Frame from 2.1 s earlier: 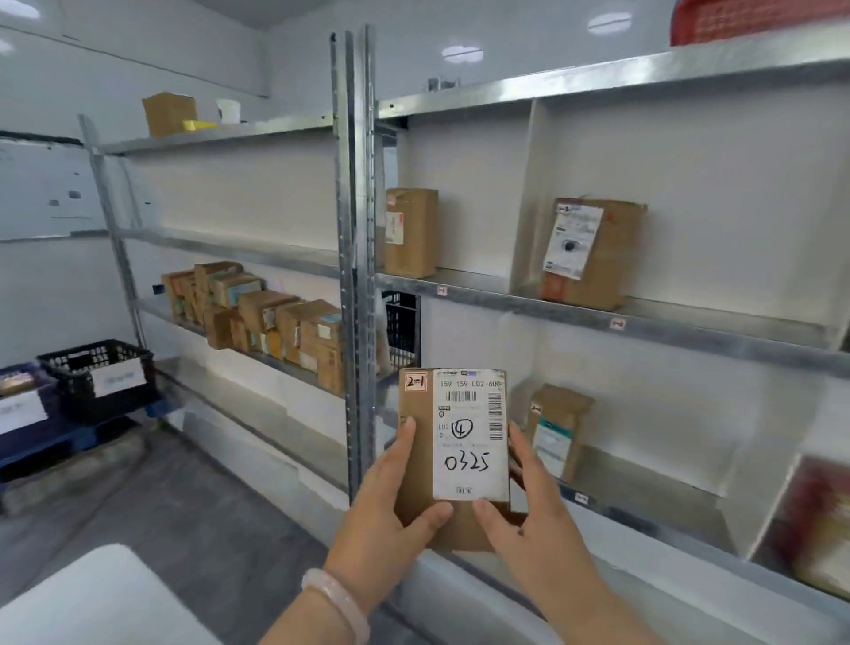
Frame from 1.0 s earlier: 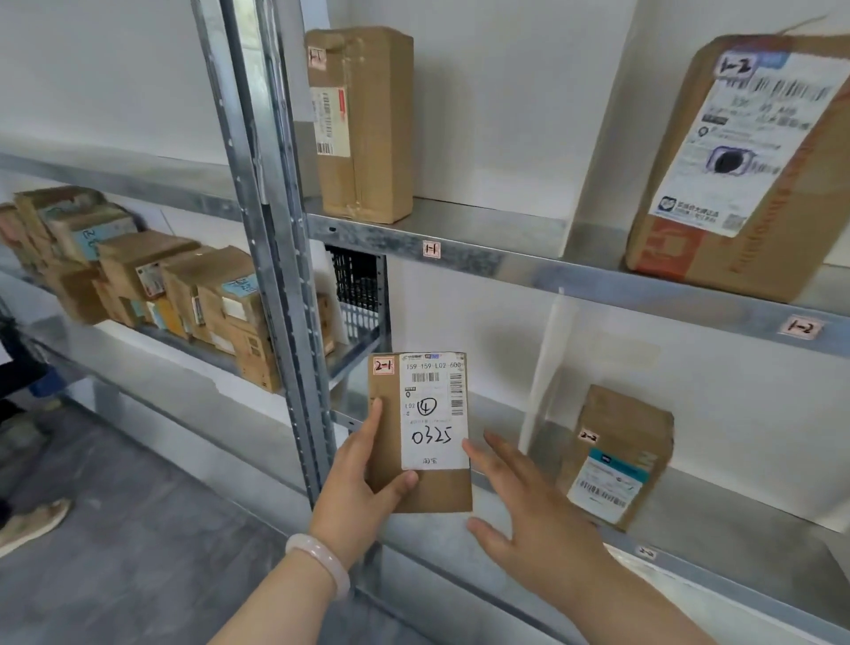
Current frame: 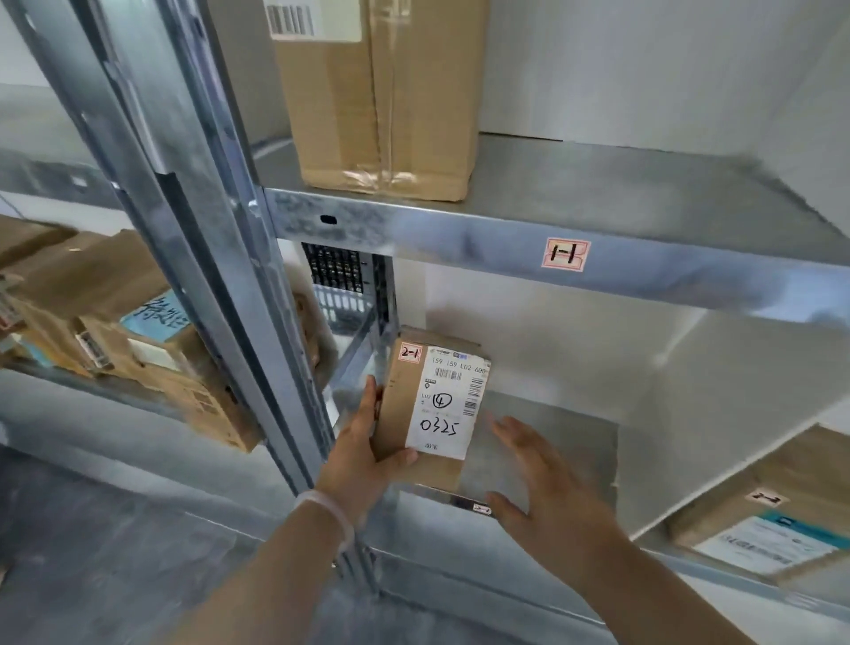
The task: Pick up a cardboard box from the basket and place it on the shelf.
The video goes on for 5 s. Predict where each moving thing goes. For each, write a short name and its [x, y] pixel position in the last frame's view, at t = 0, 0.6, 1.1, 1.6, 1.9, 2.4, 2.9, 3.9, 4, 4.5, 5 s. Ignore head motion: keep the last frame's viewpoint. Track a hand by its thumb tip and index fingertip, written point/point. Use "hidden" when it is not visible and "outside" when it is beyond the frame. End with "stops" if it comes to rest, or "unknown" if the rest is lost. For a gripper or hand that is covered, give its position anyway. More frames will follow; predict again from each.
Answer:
cardboard box labeled 2-1, marked 0325: [433, 410] [420, 410] [410, 411] stops
left hand: [418, 448]/[370, 373] [400, 457]/[377, 397] [395, 473]/[358, 410] [358, 636]/[292, 572] outside unknown
right hand: [488, 497]/[502, 423] [445, 518]/[454, 447] [439, 520]/[441, 450] outside/[376, 542] outside unknown

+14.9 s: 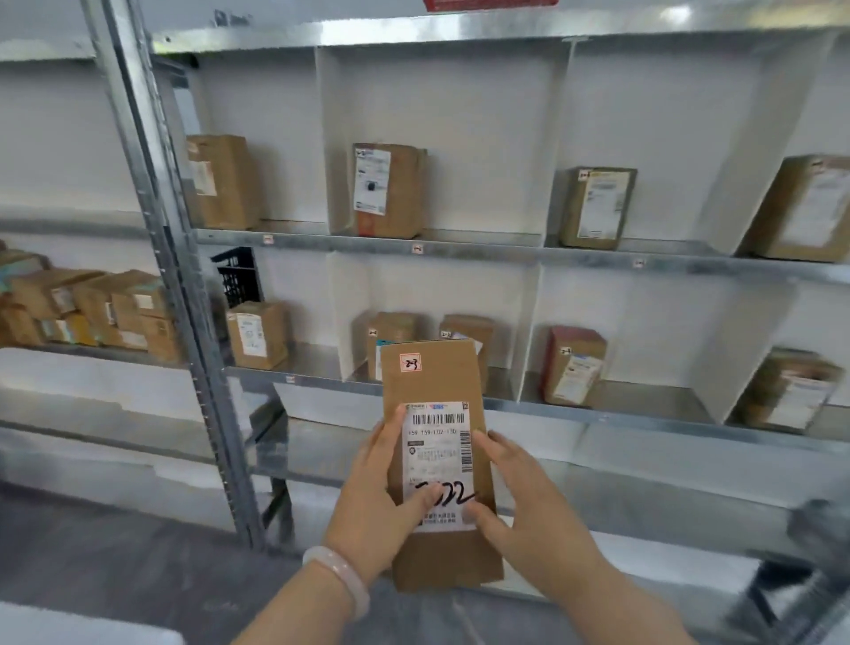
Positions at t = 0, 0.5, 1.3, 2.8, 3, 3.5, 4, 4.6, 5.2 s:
tall cardboard box labeled 2-3, marked 7022: [440, 464] [547, 398] [657, 358] [668, 344] [671, 342] [677, 340] hidden hidden hidden
left hand: [438, 486]/[403, 406] [547, 428]/[527, 364] [654, 392]/[643, 338] [656, 382]/[623, 358] [656, 385]/[622, 352] [590, 413]/[568, 381] [397, 544]/[351, 498] unknown
right hand: [464, 504]/[475, 432] [569, 444]/[588, 391] [672, 410]/[698, 369] [695, 401]/[693, 378] [695, 398]/[687, 383] [615, 409]/[603, 376] [434, 514]/[401, 451] outside unknown

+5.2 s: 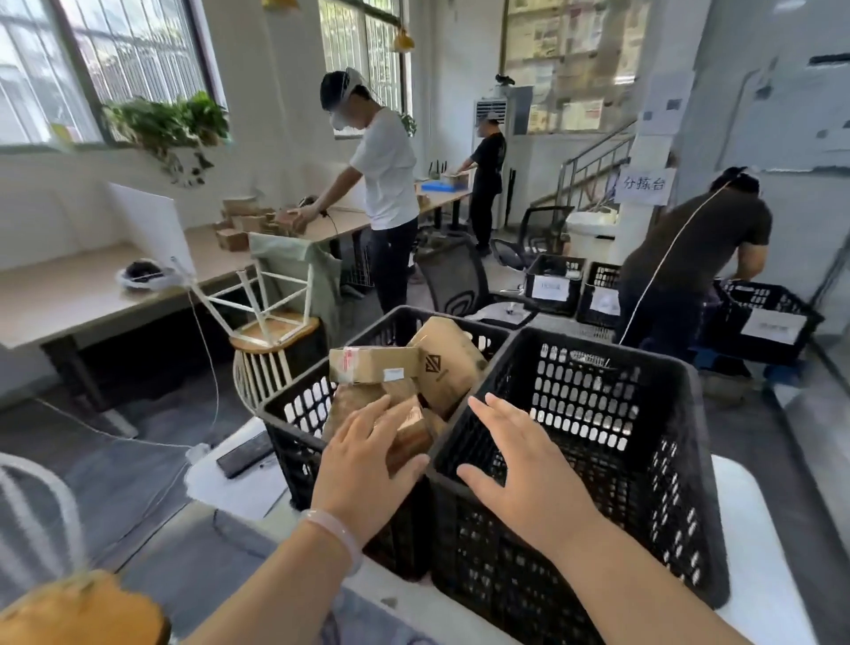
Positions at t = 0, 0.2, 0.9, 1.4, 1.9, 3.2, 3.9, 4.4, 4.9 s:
white-taped cardboard box labeled 2-4: [375, 366] [375, 366] [372, 356] [378, 339] [387, 317] [446, 339] [671, 467] hidden hidden
left hand: [423, 456]/[409, 401] [393, 420]/[379, 380] [362, 354]/[362, 337] [368, 338]/[374, 340] [370, 321]/[382, 324] [428, 323]/[400, 290] [672, 437]/[691, 383] unknown
right hand: [461, 465]/[470, 395] [437, 431]/[447, 375] [379, 348]/[403, 340] [380, 335]/[391, 329] [382, 321]/[383, 299] [461, 332]/[518, 311] [689, 456]/[848, 448] unknown

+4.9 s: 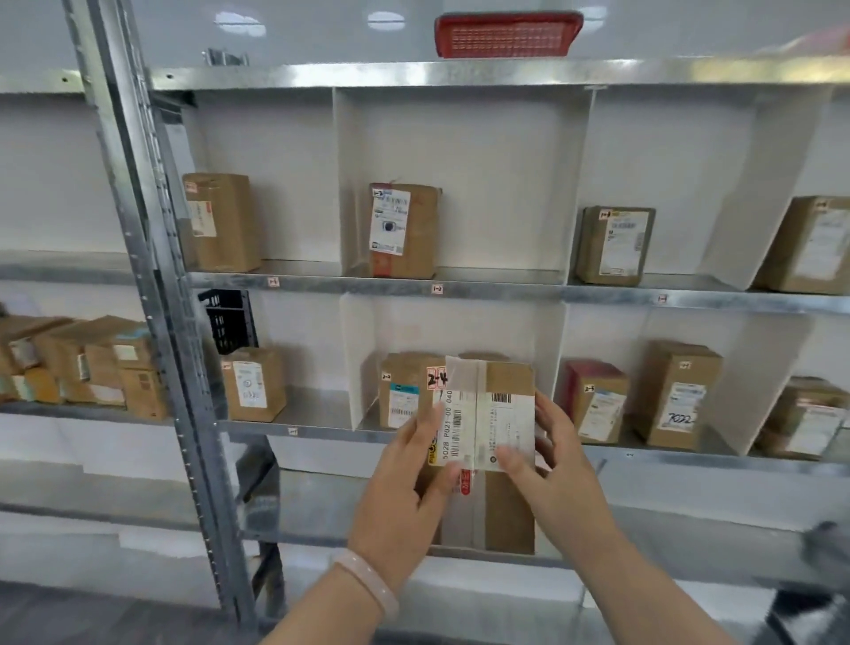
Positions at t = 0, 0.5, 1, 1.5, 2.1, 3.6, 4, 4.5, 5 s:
white-taped cardboard box labeled 2-4: [479, 453] [521, 379] [691, 401] outside outside outside outside outside outside
left hand: [458, 468]/[441, 402] [518, 406]/[496, 341] [677, 427]/[667, 356] outside outside outside outside/[832, 414] outside outside/[834, 423]
right hand: [494, 449]/[528, 393] [533, 382]/[573, 336] [703, 421]/[770, 375] outside outside outside outside outside outside

